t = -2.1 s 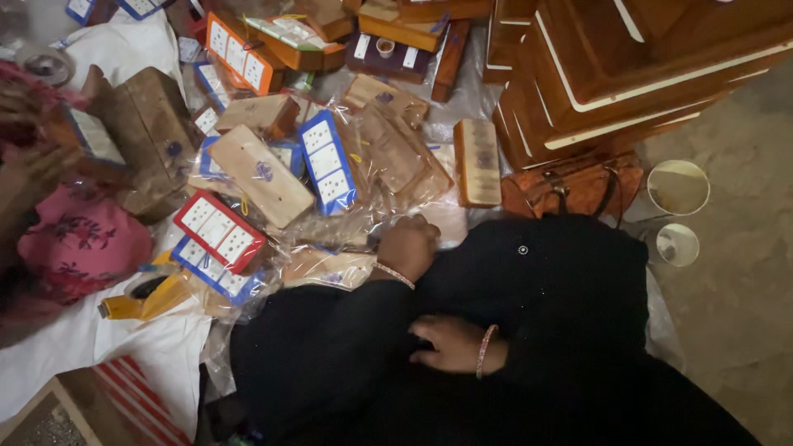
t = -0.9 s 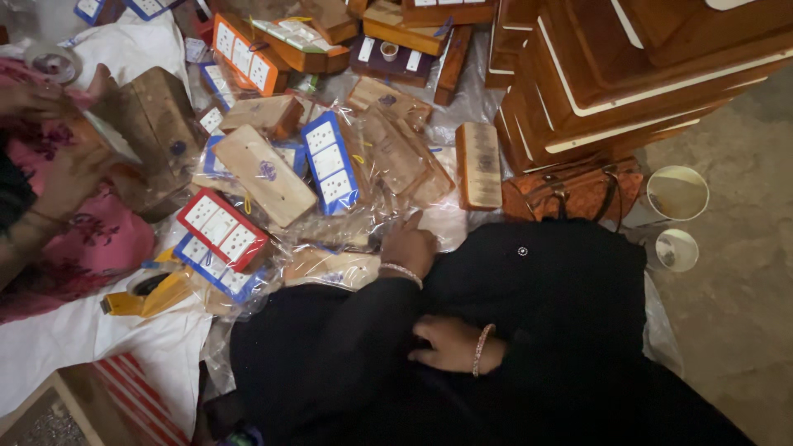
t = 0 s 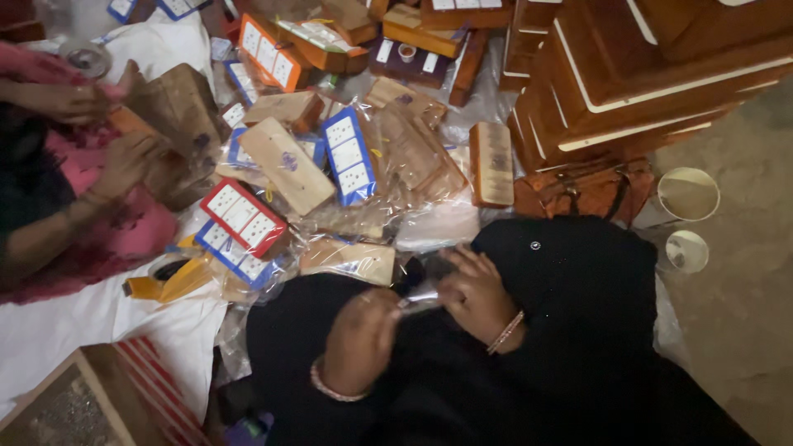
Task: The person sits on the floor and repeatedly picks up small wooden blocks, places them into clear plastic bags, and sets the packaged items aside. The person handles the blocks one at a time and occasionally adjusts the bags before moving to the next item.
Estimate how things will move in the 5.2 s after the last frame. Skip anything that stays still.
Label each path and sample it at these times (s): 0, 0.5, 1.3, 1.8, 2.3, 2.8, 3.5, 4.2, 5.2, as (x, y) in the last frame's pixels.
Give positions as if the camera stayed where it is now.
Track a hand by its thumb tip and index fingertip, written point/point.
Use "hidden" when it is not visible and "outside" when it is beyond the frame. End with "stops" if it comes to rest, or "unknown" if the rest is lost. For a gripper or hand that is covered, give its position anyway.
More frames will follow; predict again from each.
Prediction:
orange-faced wooden socket box: (492, 164) (492, 164) (485, 153) (495, 146) (451, 221) (415, 296) stops
clear plastic bag: (419, 295) (397, 321) (431, 320) (430, 317) (444, 340) (395, 348) (443, 314) (435, 371) (442, 372)
small white paper label: hidden (418, 326) (451, 332) (451, 332) (451, 332) (451, 332) (451, 332) hidden hidden
left hand: (398, 308)/(398, 299) (358, 298)/(353, 295) (394, 320)/(387, 319) (393, 317)/(388, 315) (395, 345)/(398, 343) (368, 344)/(370, 345) (379, 329)/(380, 324) (411, 367)/(415, 362) (418, 365)/(427, 362)
right hand: (445, 294)/(444, 289) (451, 326)/(450, 324) (470, 204)/(475, 161) (475, 175)/(484, 164) (498, 227)/(496, 217) (462, 315)/(444, 283) (506, 264)/(503, 265) (460, 334)/(454, 327) (449, 341)/(441, 341)

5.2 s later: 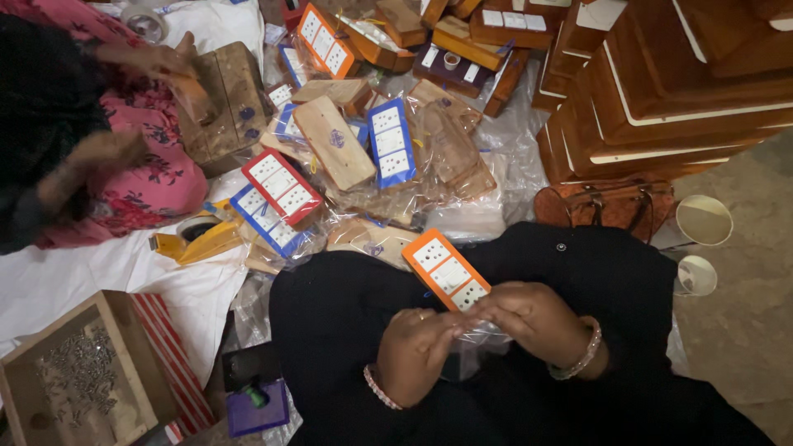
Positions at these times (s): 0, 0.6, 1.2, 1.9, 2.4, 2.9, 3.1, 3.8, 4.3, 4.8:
orange-faced wooden socket box: (449, 274) (449, 274) (449, 274) (452, 283) (439, 264) (433, 291) (446, 305) (440, 289) (437, 279) (436, 279)
clear plastic bag: (477, 341) (485, 342) (476, 340) (456, 298) (437, 311) (438, 321) (448, 317) (450, 314) (454, 305) (457, 306)
left hand: (457, 329)/(466, 328) (456, 354)/(458, 357) (400, 325)/(409, 344) (430, 288)/(433, 290) (393, 296)/(397, 302) (398, 279)/(401, 279) (413, 283)/(416, 285) (406, 282)/(410, 281) (409, 281)/(405, 286) (413, 284)/(407, 288)
right hand: (485, 313)/(475, 314) (502, 311)/(506, 330) (504, 309)/(512, 328) (447, 261)/(444, 263) (460, 287)/(454, 284) (471, 294)/(468, 300) (481, 274)/(471, 279) (475, 291)/(471, 289) (503, 288)/(467, 294) (509, 283)/(467, 270)

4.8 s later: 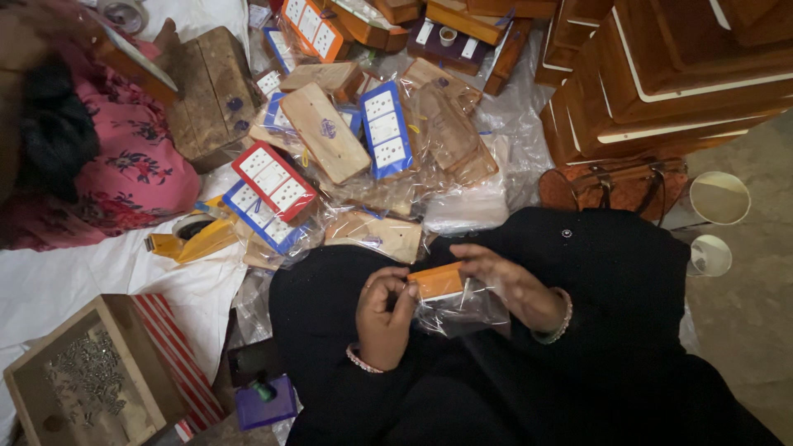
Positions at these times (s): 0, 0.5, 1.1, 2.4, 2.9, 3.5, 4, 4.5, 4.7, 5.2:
orange-faced wooden socket box: (436, 284) (437, 281) (440, 284) (445, 271) (457, 269) (455, 283) (454, 235) (452, 123) (440, 123) (442, 122)
clear plastic bag: (458, 310) (458, 309) (456, 312) (448, 276) (460, 269) (455, 285) (459, 246) (453, 132) (442, 132) (444, 132)
left hand: (412, 287)/(407, 291) (412, 286)/(407, 290) (404, 294)/(399, 294) (410, 269)/(406, 274) (422, 270)/(421, 267) (456, 306)/(447, 314) (474, 351)/(469, 341) (451, 304)/(441, 306) stops
right hand: (513, 287)/(468, 272) (504, 292)/(470, 289) (481, 282)/(478, 289) (475, 273)/(476, 263) (456, 288)/(457, 251) (492, 282)/(465, 291) (495, 254)/(486, 227) (472, 152)/(481, 128) (460, 157)/(468, 125) (480, 119)/(490, 105)

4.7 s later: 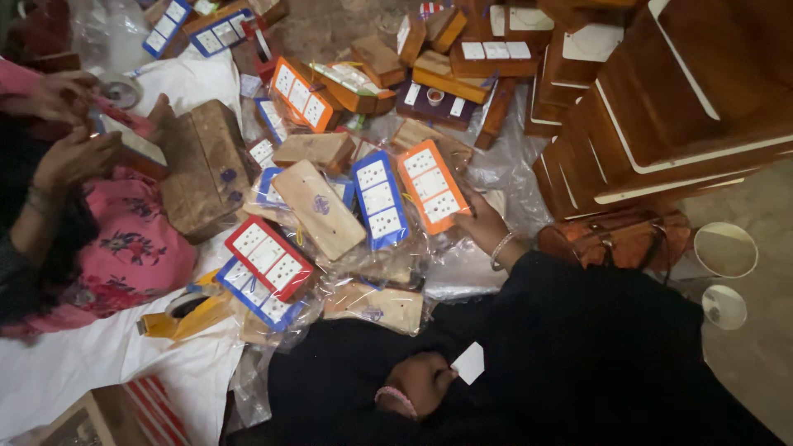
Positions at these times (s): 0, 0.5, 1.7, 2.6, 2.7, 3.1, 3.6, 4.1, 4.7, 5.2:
small white paper label: (468, 363) (467, 357) (451, 296) stops
blue-faced wooden socket box: (494, 115) (494, 115) (501, 153) (446, 376) (452, 381) (471, 377) (477, 345) (486, 344) (487, 343) (488, 356)
green-handled rubber stamp: outside outside outside outside outside outside outside outside (247, 445) outside
left hand: (456, 374)/(447, 373) (456, 374)/(448, 374) (456, 366)/(447, 367) (398, 375)/(395, 345) (404, 384)/(400, 352) (379, 399)/(366, 380) outside outside (266, 442)/outside (278, 428)/(274, 430)
right hand: (453, 217)/(459, 184) (471, 178)/(479, 163) (519, 149)/(514, 144) (521, 434)/(509, 379) (518, 374)/(520, 304) (497, 343)/(487, 328) (504, 324)/(498, 316) (506, 321)/(501, 317) (506, 318)/(500, 311) (508, 325)/(501, 315)

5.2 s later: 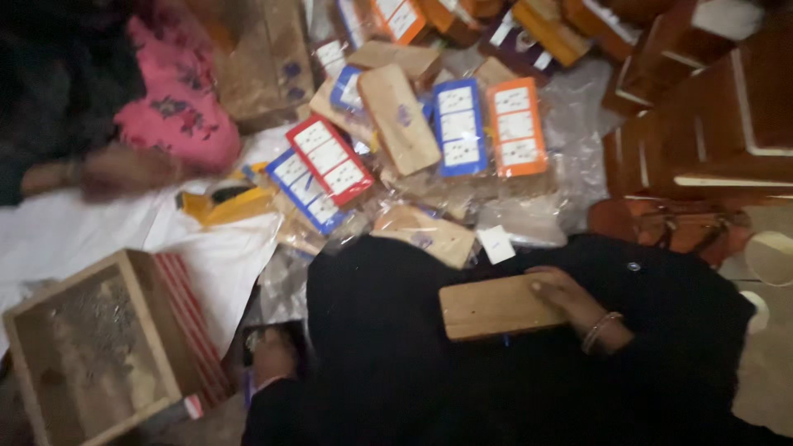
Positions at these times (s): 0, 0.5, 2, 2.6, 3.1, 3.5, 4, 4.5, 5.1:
blue-faced wooden socket box: (504, 306) (479, 296) (501, 272) (586, 162) (571, 161) stops
green-handled rubber stamp: (258, 339) (264, 297) (387, 269) (386, 266) (375, 275) (374, 272) (372, 269) (371, 265) (384, 262)
wooden socket box with stamped back: (502, 73) (502, 73) (502, 73) (502, 73) (502, 73) (502, 73) (509, 82) (577, 67) (631, 202)
left hand: (283, 328)/(278, 329) (278, 280)/(270, 284) (389, 259)/(386, 258) (388, 260)/(387, 262) (376, 272)/(376, 268) (372, 267)/(375, 265) (367, 274)/(373, 273) (365, 260)/(368, 257) (381, 257)/(381, 256)
right hand: (534, 281)/(527, 272) (525, 275)/(514, 266) (555, 269)/(556, 251) (603, 164)/(619, 164) (571, 112)/(581, 99) (533, 103)/(541, 103) (526, 97)/(538, 95) (620, 99)/(621, 89) (673, 208)/(697, 195)

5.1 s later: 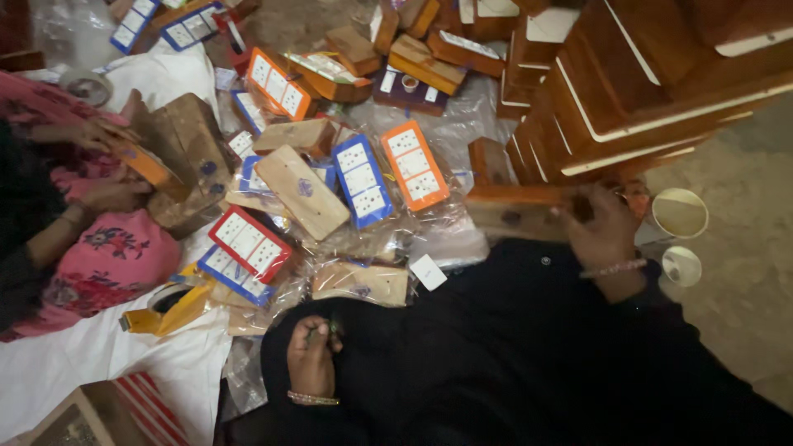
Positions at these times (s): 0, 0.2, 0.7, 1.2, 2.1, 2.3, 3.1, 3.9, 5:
green-handled rubber stamp: (325, 331) (330, 331) (328, 331) (325, 336) hidden hidden (312, 339) (430, 351) (332, 350)
wooden socket box with stamped back: (523, 212) (531, 195) (501, 151) (499, 157) stops
brown wooden socket box with blue wire: (467, 52) (467, 52) (467, 52) (467, 52) (459, 59) (447, 57) (435, 355) (438, 351) (451, 307)
left hand: (324, 325)/(325, 324) (330, 323)/(330, 322) (328, 326)/(329, 324) (327, 330)/(327, 328) (323, 346)/(326, 337) (323, 348)/(326, 338) (316, 333)/(314, 329) (445, 354)/(439, 353) (336, 338)/(334, 339)
right hand: (555, 210)/(570, 194) (533, 189)/(535, 173) (491, 178)/(502, 173) (478, 175)/(489, 174) (464, 84)/(464, 83) (467, 51)/(465, 46) (440, 305)/(438, 309) (463, 340)/(448, 312) (482, 307)/(470, 282)

